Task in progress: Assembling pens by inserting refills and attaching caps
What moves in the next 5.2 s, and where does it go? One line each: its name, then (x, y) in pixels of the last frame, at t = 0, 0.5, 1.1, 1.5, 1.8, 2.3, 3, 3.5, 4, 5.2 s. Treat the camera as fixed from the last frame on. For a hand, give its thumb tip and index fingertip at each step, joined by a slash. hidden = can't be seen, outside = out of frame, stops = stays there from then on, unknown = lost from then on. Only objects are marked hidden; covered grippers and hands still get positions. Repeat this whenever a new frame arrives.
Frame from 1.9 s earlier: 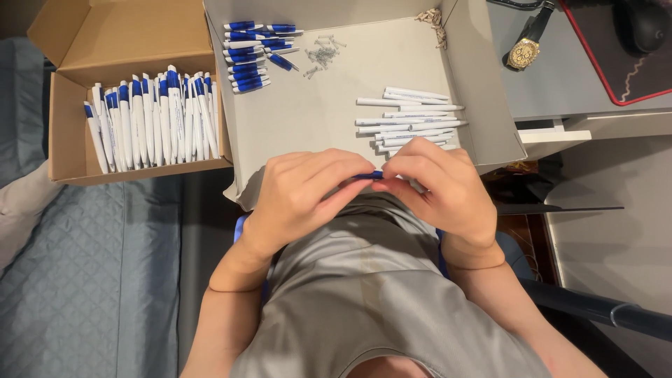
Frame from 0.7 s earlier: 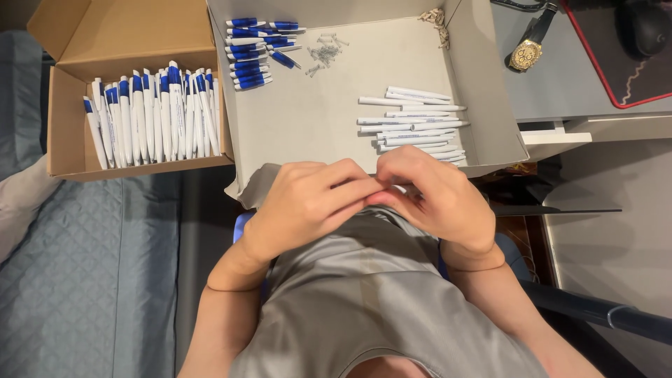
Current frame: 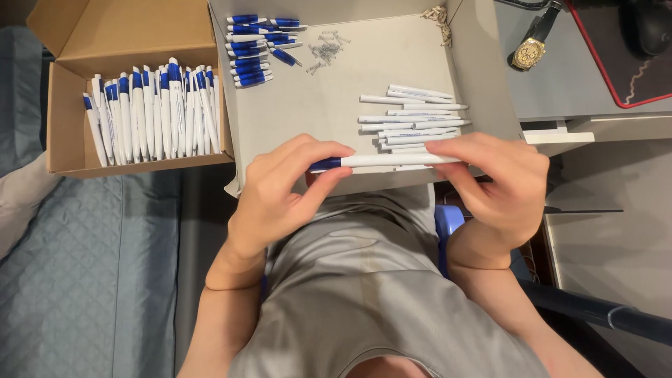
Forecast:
white pen with blue cap: (384, 161) (388, 160) (392, 171) (388, 172) (389, 165) (382, 156) (380, 167) (380, 172) (380, 176) (381, 187)
left hand: (347, 169)/(346, 157) (350, 170)/(364, 150) (368, 181)/(372, 160) (370, 180)/(371, 164) (361, 168)/(361, 162) (348, 159)/(348, 162) (378, 188)/(358, 166) (374, 179)/(368, 164) (370, 180)/(360, 176) (383, 199)/(366, 181)
right hand: (445, 145)/(434, 146) (443, 143)/(431, 146) (448, 164)/(435, 178) (447, 160)/(439, 186) (453, 162)/(426, 164) (433, 144)/(430, 142) (434, 158)/(431, 174) (438, 162)/(433, 188) (432, 187)/(425, 173) (419, 181)/(437, 193)

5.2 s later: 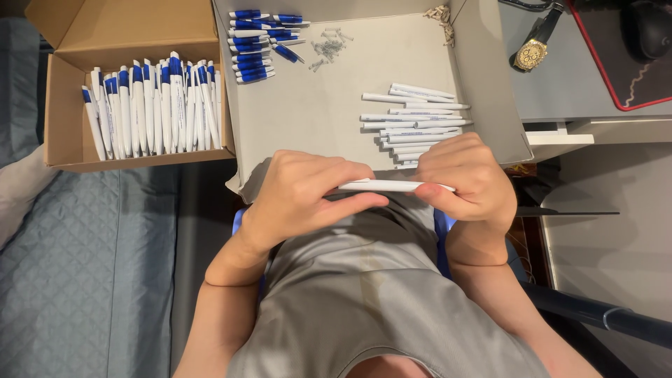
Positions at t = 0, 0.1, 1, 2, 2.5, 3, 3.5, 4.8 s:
white pen with blue cap: (382, 186) (382, 186) (381, 176) (382, 184) (380, 180) (378, 176) (381, 181) (377, 164)
left hand: (384, 199)/(367, 180) (384, 197)/(369, 179) (372, 183)/(365, 173) (374, 183)/(368, 179) (376, 186)/(368, 176) (371, 180)/(364, 172) (364, 173)/(364, 177) (346, 158)/(355, 146)
right hand: (420, 180)/(438, 193) (424, 181)/(420, 195) (406, 182)/(404, 165) (415, 186)/(438, 189) (418, 187)/(404, 180) (404, 182)/(409, 174) (406, 192)/(415, 183) (418, 163)/(415, 152)

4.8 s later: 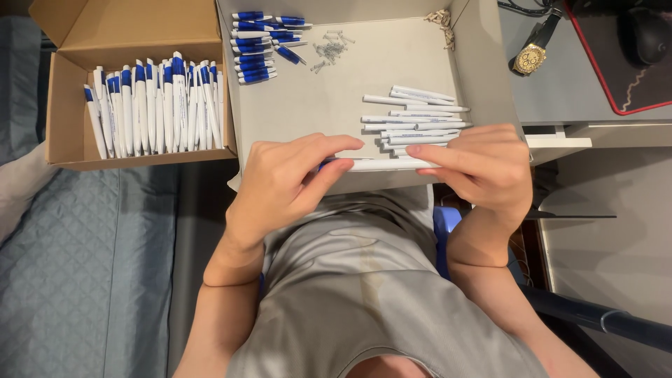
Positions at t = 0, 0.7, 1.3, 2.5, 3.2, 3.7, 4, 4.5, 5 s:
white pen with blue cap: (378, 165) (376, 163) (373, 160) (82, 75) (198, 70) (208, 76) (202, 77) hidden hidden
left hand: (347, 158)/(357, 147) (348, 159)/(352, 154) (347, 162)/(344, 152) (68, 61)/(34, 26) (199, 69)/(201, 65) (208, 74)/(207, 71) (210, 77)/(207, 73) (198, 68)/(204, 62) (255, 71)/(261, 74)
right hand: (419, 164)/(416, 153) (415, 172)/(409, 153) (411, 164)/(407, 150) (431, 137)/(418, 132) (428, 134)/(416, 131) (426, 134)/(413, 132) (426, 134)/(413, 133) (429, 133)/(417, 130) (439, 121)/(428, 118)

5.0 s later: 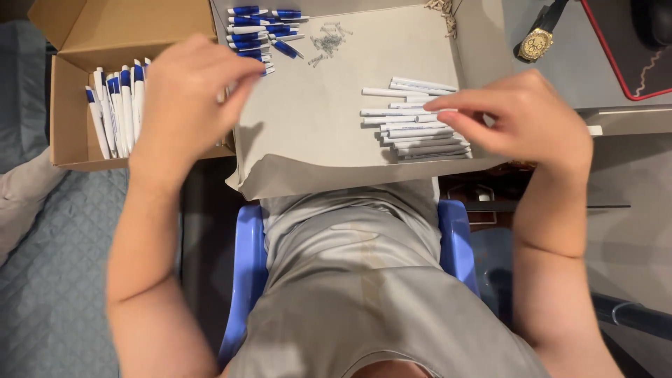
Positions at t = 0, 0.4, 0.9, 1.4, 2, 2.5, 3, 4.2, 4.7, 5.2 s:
thin white ink refill: hidden hidden hidden hidden hidden hidden (338, 136) (403, 99) (400, 94) (399, 93)
left hand: (256, 70)/(262, 73) (303, 117)/(300, 121) (301, 158)/(294, 155) (285, 150)/(289, 167) (281, 155)/(282, 164) (288, 158)/(287, 172) (320, 140)/(316, 138) (397, 94)/(395, 97) (307, 56)/(324, 47) (305, 63)/(311, 58)
right hand: (444, 116)/(433, 112) (432, 106)/(420, 112) (429, 107)/(417, 112) (426, 110)/(415, 115) (427, 109)/(416, 115) (427, 112)/(416, 116) (424, 113)/(415, 118) (428, 121)/(417, 124) (425, 118)/(423, 126) (427, 117)/(424, 125)

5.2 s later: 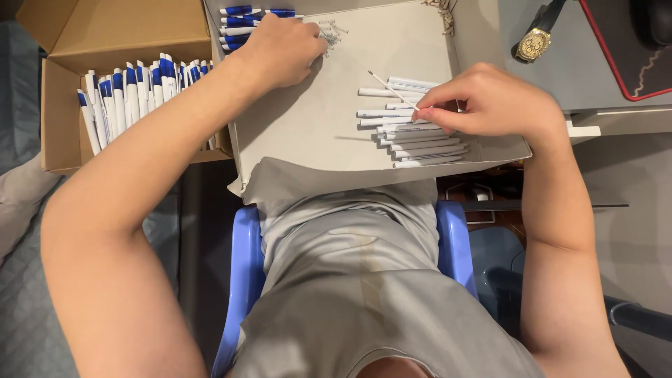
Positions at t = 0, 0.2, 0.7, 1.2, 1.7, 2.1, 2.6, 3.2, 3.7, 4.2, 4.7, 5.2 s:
thin white ink refill: (394, 91) (392, 91) (393, 93) (392, 92) (391, 93) (390, 93) (395, 90) (388, 129) (386, 129) (379, 135) stops
left hand: (299, 60)/(305, 55) (297, 56)/(302, 56) (297, 54)/(302, 55) (306, 58)/(305, 47) (298, 58)/(294, 52) (303, 63)/(308, 48) (319, 88)/(304, 87) (341, 114)/(324, 112) (339, 117)/(323, 121) (340, 120)/(325, 127) (340, 124)/(323, 130) (339, 127)/(322, 132)
right hand: (422, 115)/(419, 123) (422, 115)/(419, 123) (421, 116)/(419, 124) (421, 117)/(419, 124) (422, 116)/(420, 125) (421, 116)/(418, 123) (427, 110)/(424, 116) (437, 131)/(447, 143) (433, 134)/(451, 146) (429, 138)/(444, 149) stops

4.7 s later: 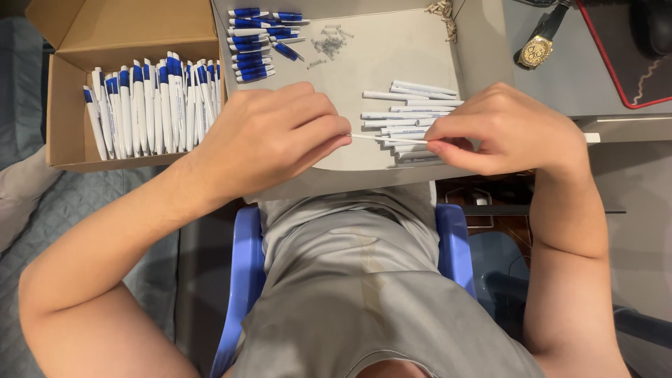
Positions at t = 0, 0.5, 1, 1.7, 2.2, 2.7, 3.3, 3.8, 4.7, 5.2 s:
thin white ink refill: (385, 139) (387, 138) (383, 143) (377, 157) (371, 129) (360, 124) (347, 112) hidden hidden (351, 128)
small metal spring: hidden hidden hidden hidden hidden (370, 122) (362, 110) hidden hidden (360, 127)
white pen barrel: (423, 86) (423, 86) (423, 86) (423, 86) (423, 86) (423, 86) (423, 88) (422, 86) (425, 70) (422, 106)
left hand: (348, 125)/(331, 131) (347, 128)/(329, 132) (347, 126)/(328, 139) (362, 147)/(346, 152) (372, 136)/(375, 132) (363, 120)/(346, 118) (354, 112)/(336, 114) (249, 248)/(225, 252) (320, 266)/(323, 283) (351, 124)/(315, 136)
right hand: (433, 142)/(446, 152) (437, 143)/(448, 152) (433, 145)/(445, 154) (405, 158)/(418, 158) (390, 131)/(391, 119) (424, 83)/(429, 82) (424, 95)/(428, 85) (426, 90)/(431, 86) (426, 73)/(429, 70) (412, 116)/(430, 109)

